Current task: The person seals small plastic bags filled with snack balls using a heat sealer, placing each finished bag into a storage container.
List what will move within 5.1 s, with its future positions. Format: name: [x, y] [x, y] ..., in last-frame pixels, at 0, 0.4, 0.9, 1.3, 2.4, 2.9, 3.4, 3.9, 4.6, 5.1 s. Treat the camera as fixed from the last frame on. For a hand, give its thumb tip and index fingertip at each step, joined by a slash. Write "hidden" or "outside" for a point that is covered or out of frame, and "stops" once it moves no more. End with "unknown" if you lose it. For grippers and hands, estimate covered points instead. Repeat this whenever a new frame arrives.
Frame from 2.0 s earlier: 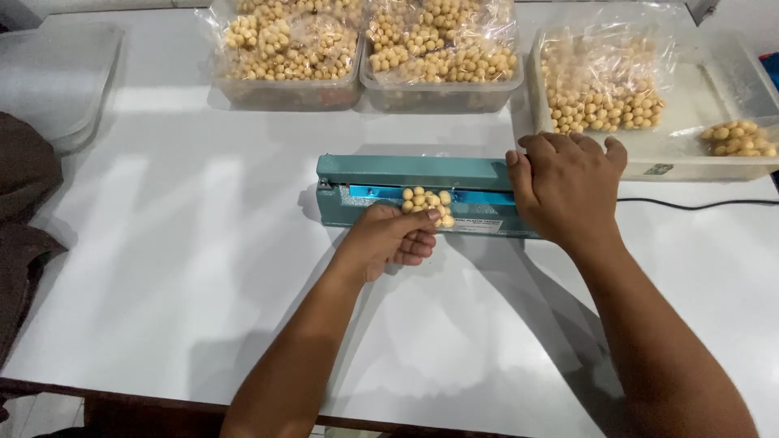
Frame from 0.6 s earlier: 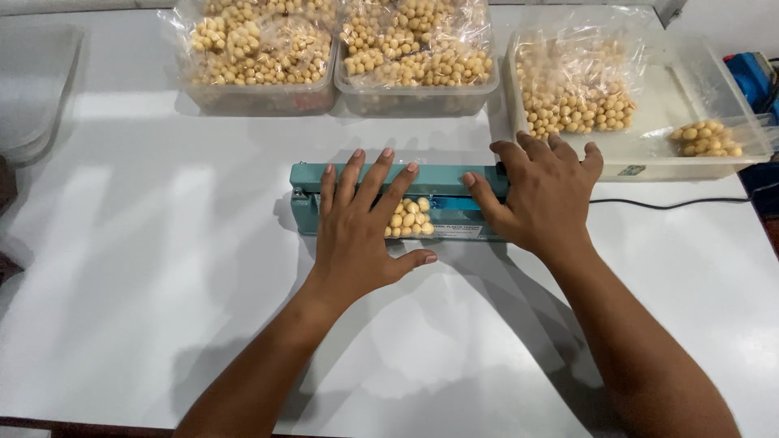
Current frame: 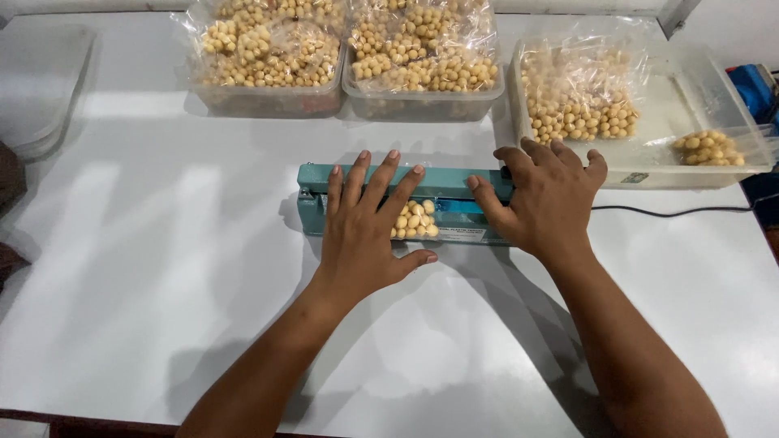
teal heat sealer arm: [436, 183] [437, 183] [437, 184] [438, 183] [438, 183] [439, 181] [444, 172] [447, 149] [465, 145] [465, 145]
small clear bag of snack balls: [415, 219] [415, 219] [415, 219] [415, 219] [415, 219] [415, 219] [415, 219] [415, 219] [406, 212] [402, 203]
left hand: [437, 255]/[420, 169] [443, 254]/[422, 169] [446, 241]/[422, 170] [448, 242]/[423, 169] [452, 248]/[423, 169] [442, 255]/[421, 171] [430, 251]/[408, 171] [425, 249]/[390, 164] [396, 214]/[403, 244] [390, 208]/[400, 233]
right hand: [472, 178]/[502, 159] [472, 178]/[499, 154] [470, 174]/[500, 142] [473, 174]/[501, 131] [474, 176]/[500, 137] [478, 173]/[501, 136] [479, 156]/[504, 117] [469, 122]/[509, 69] [415, 202]/[424, 225] [415, 182]/[417, 215]

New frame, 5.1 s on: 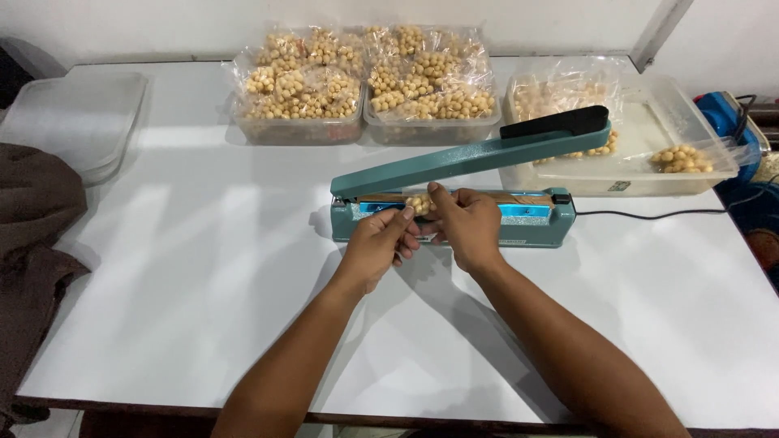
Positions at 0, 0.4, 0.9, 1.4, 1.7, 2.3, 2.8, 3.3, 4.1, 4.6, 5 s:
small clear bag of snack balls: [420, 204] [419, 201] [420, 207] [426, 204] [450, 221] [460, 232] [458, 237] [445, 233] [429, 211] [428, 213] [476, 257]
left hand: [410, 209]/[418, 231] [407, 205]/[418, 225] [402, 204]/[412, 232] [419, 217]/[417, 227] [442, 245]/[431, 228] [447, 245]/[442, 238] [453, 251]/[447, 238] [448, 241]/[444, 222] [425, 220]/[432, 222] [420, 218]/[424, 225] [452, 267]/[451, 240]
right hand: [432, 185]/[434, 213] [434, 186]/[438, 215] [431, 204]/[436, 225] [435, 210]/[444, 232] [459, 248]/[468, 226] [467, 251]/[474, 240] [462, 255]/[469, 238] [484, 241]/[487, 232] [475, 250]/[486, 201] [484, 234]/[476, 209] [470, 252]/[473, 252]

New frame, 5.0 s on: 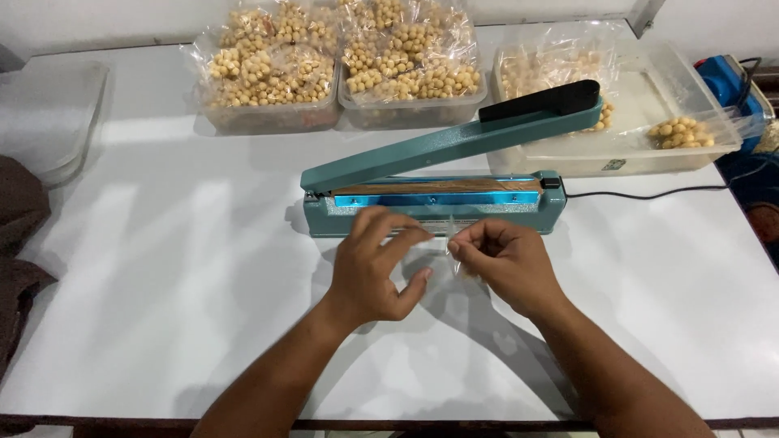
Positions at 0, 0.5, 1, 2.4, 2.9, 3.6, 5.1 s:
small clear bag of snack balls: [458, 253] [445, 252] [440, 251] [432, 273] [434, 270] [440, 262] [426, 291]
left hand: [429, 268]/[428, 239] [417, 247]/[427, 254] [431, 260]/[442, 257] [415, 256]/[428, 253] [409, 252]/[429, 250] [412, 250]/[426, 249] [424, 262]/[427, 271]
right hand: [451, 249]/[454, 248] [461, 247]/[465, 250] [458, 246]/[467, 245] [453, 257]/[441, 260] [456, 259]/[442, 261] [461, 251]/[450, 251] [444, 272]/[441, 273]

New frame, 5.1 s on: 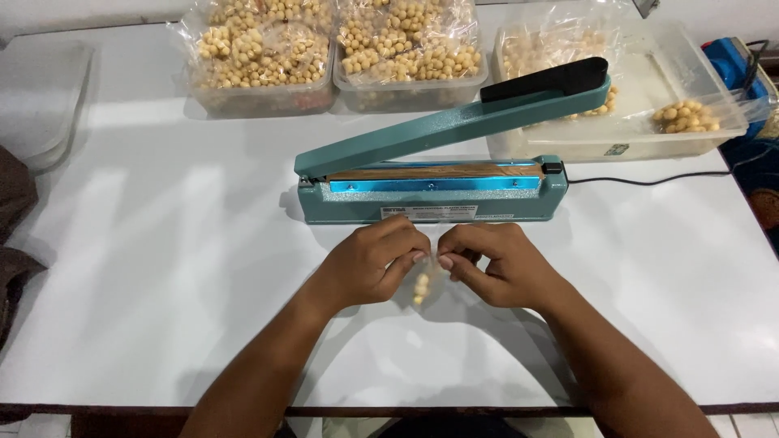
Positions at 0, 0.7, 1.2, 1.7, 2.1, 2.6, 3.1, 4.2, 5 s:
small clear bag of snack balls: [424, 279] [429, 252] [431, 246] [427, 246] [439, 256] [425, 276] [422, 247] [429, 238] [435, 257]
left hand: [422, 249]/[425, 258] [426, 276]/[427, 277] [421, 274]/[424, 269] [423, 285]/[420, 261] [437, 260]/[438, 249] [432, 256]/[432, 269] [424, 238]/[425, 234] [410, 215]/[415, 218] [406, 236]/[415, 230]
right hand: [442, 259]/[439, 260] [436, 274]/[440, 267] [434, 281]/[441, 270] [437, 270]/[444, 264] [454, 235]/[465, 232] [459, 227]/[459, 222] [437, 239]/[439, 230] [456, 221]/[454, 211] [472, 249]/[474, 243]

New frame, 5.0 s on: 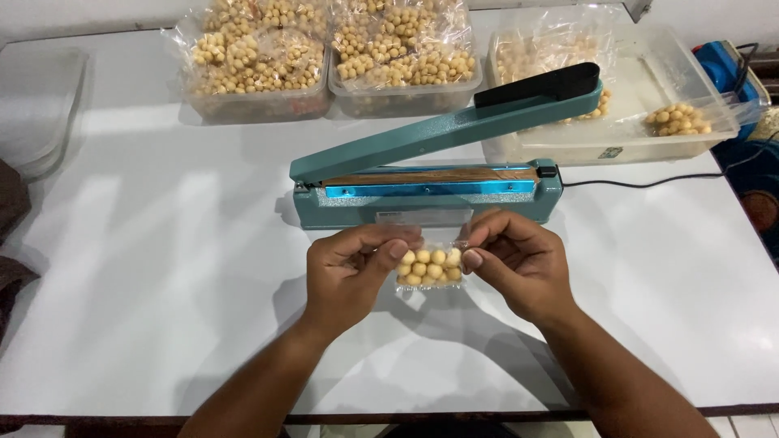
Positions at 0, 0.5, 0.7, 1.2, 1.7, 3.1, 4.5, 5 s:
small clear bag of snack balls: [430, 262] [442, 248] [429, 241] [434, 267] [429, 257] [348, 81] [420, 38] hidden
left hand: [400, 241]/[410, 234] [423, 252]/[414, 233] [410, 242]/[409, 251] [435, 265]/[436, 251] [421, 248]/[420, 243] [348, 99]/[328, 71] [444, 49]/[427, 16] [452, 140]/[428, 106]
right hand: [467, 253]/[468, 246] [470, 239]/[472, 238] [453, 260]/[466, 241] [448, 254]/[450, 252] [443, 246]/[441, 249] [552, 187]/[543, 180] [571, 190]/[566, 187] [700, 103]/[731, 78]

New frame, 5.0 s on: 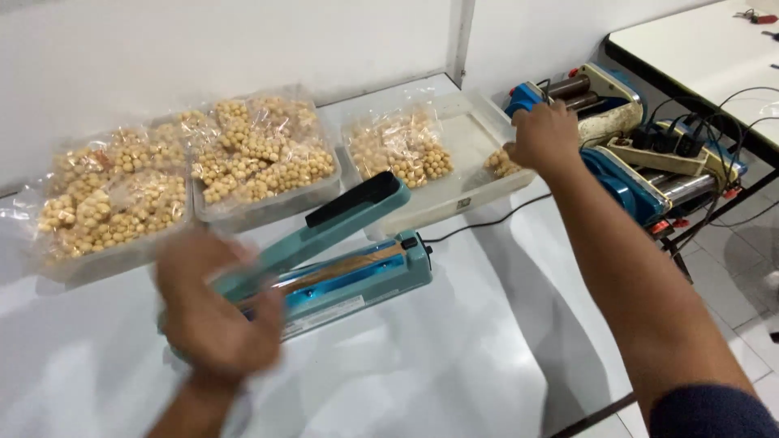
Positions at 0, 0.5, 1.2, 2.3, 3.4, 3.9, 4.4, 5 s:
small clear bag of snack balls: [505, 158] [507, 154] [383, 342] [335, 329] [341, 331] [338, 331] [340, 338] [341, 339]
left hand: [265, 282]/[237, 256] [361, 365]/[349, 337] [389, 389]/[369, 321] [345, 366]/[326, 323] [343, 366]/[323, 330] [341, 357]/[327, 328] [345, 361]/[335, 333] [320, 339]/[325, 330]
right hand: [505, 146]/[519, 123] [515, 126]/[511, 126] [391, 320]/[384, 321] [347, 354]/[345, 329] [350, 356]/[342, 321] [345, 363]/[340, 332] [350, 355]/[345, 331] [355, 334]/[351, 325]

